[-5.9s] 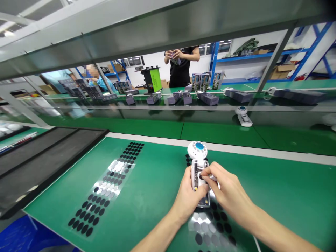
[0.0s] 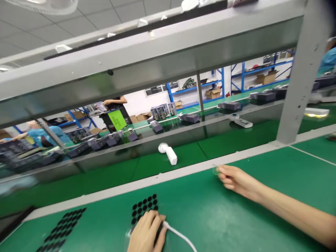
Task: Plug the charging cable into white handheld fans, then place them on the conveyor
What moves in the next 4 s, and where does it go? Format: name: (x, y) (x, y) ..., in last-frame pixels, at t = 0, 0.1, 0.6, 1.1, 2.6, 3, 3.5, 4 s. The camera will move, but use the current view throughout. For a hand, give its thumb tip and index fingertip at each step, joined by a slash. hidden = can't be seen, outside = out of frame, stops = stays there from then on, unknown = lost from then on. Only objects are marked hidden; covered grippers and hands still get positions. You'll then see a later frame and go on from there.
green rubber band: (216, 171) (195, 179) (157, 211) (157, 212) (161, 199) (163, 196) (175, 171) (159, 208)
left hand: (164, 226)/(166, 217) (162, 226)/(165, 216) (156, 216)/(157, 215) (152, 216)/(154, 222) (150, 211)/(145, 223) (146, 208)/(140, 221) (152, 213)/(152, 203) (167, 227)/(168, 210)
right hand: (220, 169)/(223, 173) (196, 178)/(199, 181) (154, 209)/(162, 213) (157, 205)/(169, 210) (172, 183)/(178, 185) (177, 177)/(183, 179) (172, 174)/(179, 178) (155, 201)/(166, 206)

